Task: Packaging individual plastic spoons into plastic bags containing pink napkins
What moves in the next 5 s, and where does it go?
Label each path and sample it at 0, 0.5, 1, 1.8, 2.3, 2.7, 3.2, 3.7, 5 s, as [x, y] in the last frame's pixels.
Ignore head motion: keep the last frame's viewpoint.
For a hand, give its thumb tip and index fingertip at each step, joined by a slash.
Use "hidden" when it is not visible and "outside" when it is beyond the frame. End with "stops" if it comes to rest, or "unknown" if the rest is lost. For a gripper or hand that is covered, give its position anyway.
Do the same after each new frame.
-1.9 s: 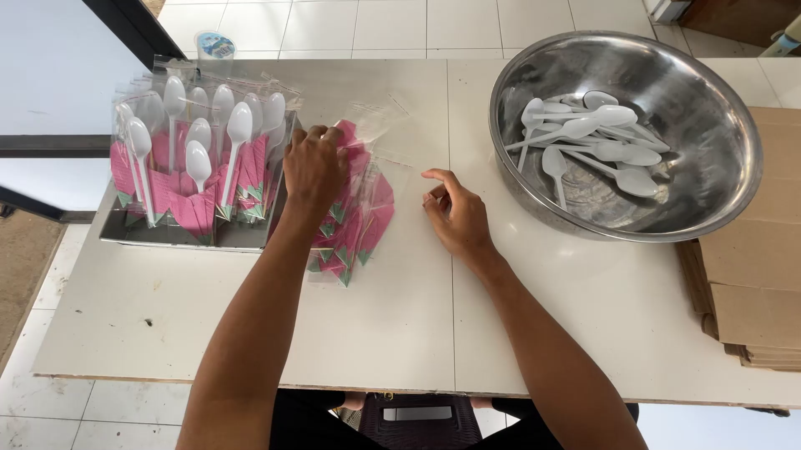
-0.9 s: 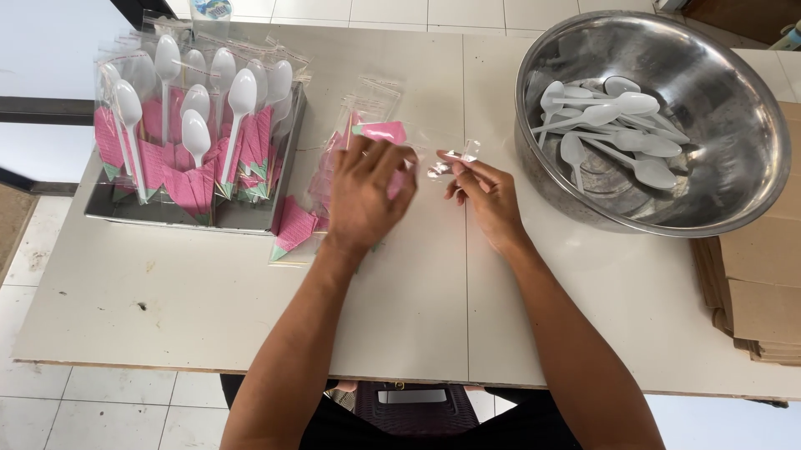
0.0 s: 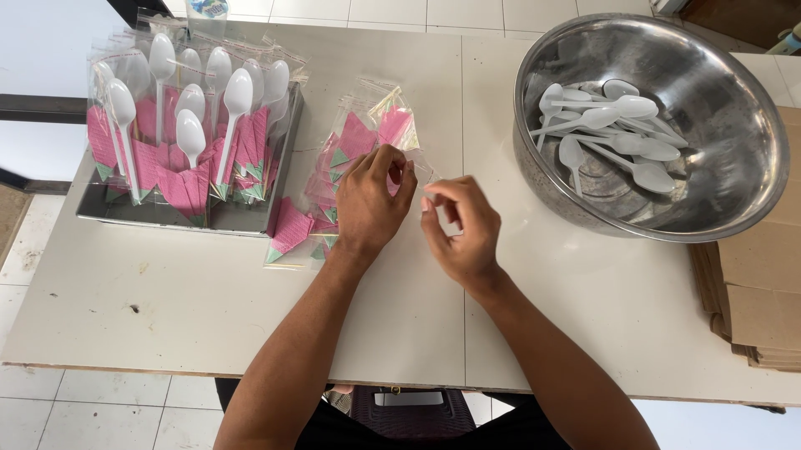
clear plastic bag with pink napkin: [398, 132] [398, 132] [406, 134] [385, 149] [387, 150] [388, 153] [396, 156] [386, 141] [382, 140]
white plastic spoon: [618, 108] [618, 108] [618, 108] [618, 108] [618, 108] [618, 108] [618, 108] [618, 108] [641, 46]
left hand: [407, 166]/[401, 172] [421, 173]/[417, 175] [432, 185]/[431, 178] [372, 137]/[321, 114] [342, 130]/[314, 107] [363, 135]/[332, 98] [381, 144]/[350, 107] [352, 132]/[332, 117] [345, 132]/[341, 121]
right hand: [425, 196]/[424, 186] [431, 193]/[422, 156] [441, 180]/[432, 159] [420, 208]/[406, 167] [418, 215]/[401, 170] [420, 215]/[409, 162] [419, 213]/[405, 165] [477, 178]/[470, 149] [721, 29]/[729, 24]

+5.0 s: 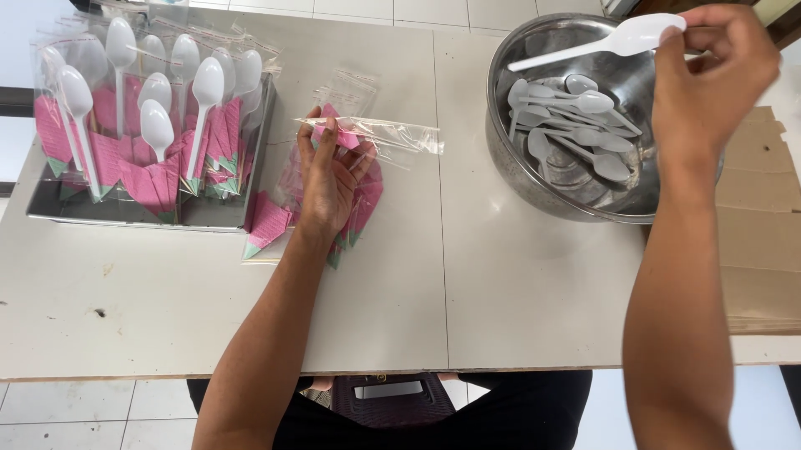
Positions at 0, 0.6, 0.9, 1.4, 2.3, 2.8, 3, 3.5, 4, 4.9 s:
clear plastic bag with pink napkin: [365, 132] [359, 130] [363, 131] [366, 132] [367, 144] [373, 139] [374, 139] [401, 137] [339, 83] [380, 130]
white plastic spoon: [607, 44] [437, 131] [393, 137] [412, 141] [378, 157] [381, 147] [385, 145] [410, 141] [349, 71] [391, 131]
left hand: [329, 124]/[322, 113] [313, 121]/[318, 117] [321, 122]/[323, 118] [325, 122]/[327, 116] [313, 121]/[319, 103] [322, 120]/[319, 104] [319, 121]/[326, 102] [352, 133]/[347, 127] [312, 124]/[297, 124] [334, 141]/[334, 136]
right hand: [675, 31]/[682, 26] [501, 130]/[499, 126] [443, 140]/[438, 142] [461, 153]/[460, 153] [414, 172]/[407, 168] [401, 177]/[402, 151] [417, 166]/[416, 155] [448, 153]/[443, 142] [423, 179]/[456, 129] [557, 197]/[552, 192]

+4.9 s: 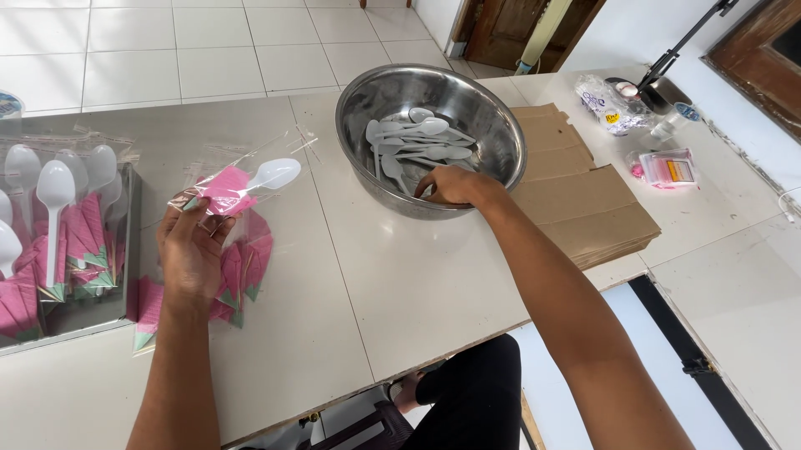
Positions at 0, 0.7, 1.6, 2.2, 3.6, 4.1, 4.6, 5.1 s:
clear plastic bag with pink napkin: [245, 184] [249, 185] [242, 185] [173, 144] outside stops
white plastic spoon: [255, 183] [260, 185] [249, 185] [171, 129] outside stops
white plastic spoon: [398, 177] [390, 175] [351, 123] [366, 109] [386, 103] [289, 194] [304, 175] [303, 200]
clear plastic bag with pink napkin: hidden hidden hidden hidden [212, 188] [253, 182] [277, 201] [232, 190]
left hand: [201, 204]/[200, 200] [205, 204]/[201, 197] [200, 191]/[185, 178] [174, 190]/[156, 198] [211, 216]/[204, 200] [233, 200]/[225, 182] [254, 222]/[249, 195] [218, 218]/[214, 193]
right hand: [418, 201]/[415, 199] [410, 192]/[413, 189] [364, 139]/[354, 136] [375, 132]/[384, 116] [410, 120]/[402, 110] [283, 205]/[276, 204] [319, 177]/[309, 184] [313, 206]/[312, 189]

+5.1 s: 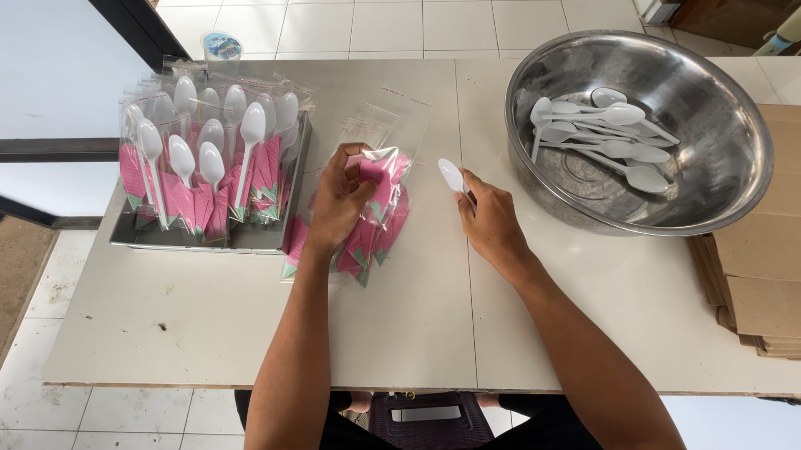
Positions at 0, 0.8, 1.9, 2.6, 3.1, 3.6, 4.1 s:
clear plastic bag with pink napkin: [389, 160] [409, 202] [412, 187] [408, 190] [397, 189] [405, 189] [411, 179]
left hand: [370, 185]/[373, 160] [409, 214]/[428, 192] [417, 186]/[419, 182] [415, 193]/[415, 192] [404, 190]/[411, 166] [413, 191]/[411, 185] [414, 195]/[407, 175]
right hand: [461, 192]/[463, 172] [451, 185]/[451, 168] [434, 193]/[442, 172] [445, 193]/[441, 195] [433, 208]/[431, 218] [432, 202]/[431, 179] [444, 199]/[441, 190]

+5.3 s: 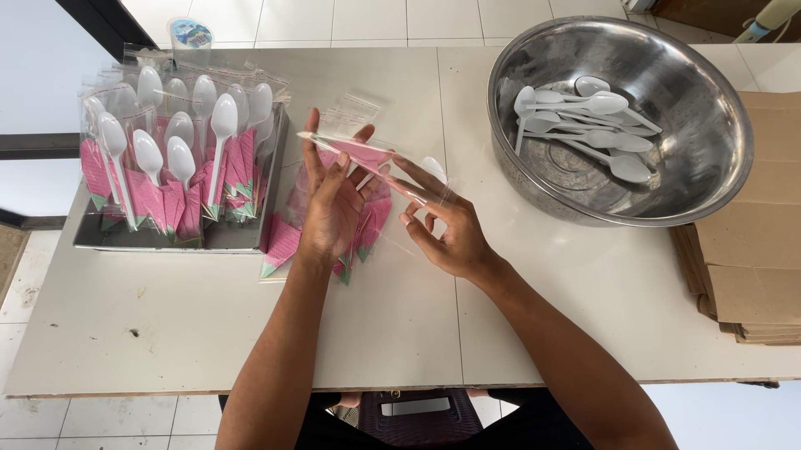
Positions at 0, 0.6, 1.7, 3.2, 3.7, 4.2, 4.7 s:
clear plastic bag with pink napkin: [376, 164] [370, 161] [349, 154] [350, 155] [354, 157] stops
large steel bowl: [619, 121] [619, 121] [629, 140] [617, 149] stops
wooden toothpick: hidden hidden [527, 188] [551, 153] [420, 157] hidden hidden
left hand: [345, 154]/[313, 114] [339, 150]/[305, 122] [312, 140]/[288, 126] [315, 140]/[293, 126] [314, 145]/[322, 145] [320, 146]/[333, 159] [314, 140]/[322, 153]
right hand: [407, 215]/[386, 177] [408, 217]/[391, 175] [557, 242]/[553, 212] [539, 166]/[543, 163] [442, 157]/[431, 151] [440, 149]/[429, 143] [428, 168]/[427, 160]

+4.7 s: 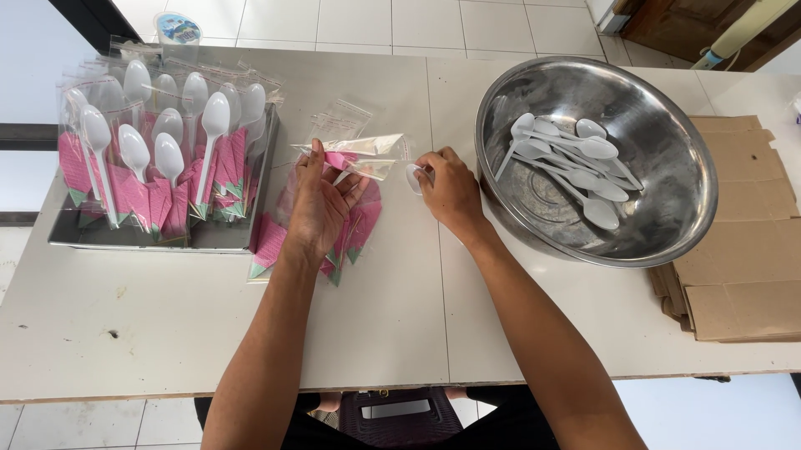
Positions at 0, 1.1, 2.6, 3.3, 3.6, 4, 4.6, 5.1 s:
white plastic spoon: [421, 188] [387, 154] [390, 166] [406, 152] [353, 126] [149, 119] [179, 142] [186, 180]
clear plastic bag with pink napkin: [355, 155] [347, 153] [387, 153] [400, 160] [349, 138] [156, 137] [182, 156] [184, 190]
left hand: [314, 141]/[319, 154] [307, 142]/[316, 156] [343, 163]/[336, 160] [393, 207]/[387, 177] [348, 175]/[345, 166] [165, 170]/[132, 140] [193, 179]/[175, 150] [279, 166]/[270, 166]
right hand: [421, 172]/[419, 164] [435, 154]/[431, 156] [428, 168]/[430, 166] [413, 180]/[411, 178] [411, 182]/[396, 181] [407, 181]/[390, 183] [399, 190]/[389, 188] [400, 192]/[388, 192]

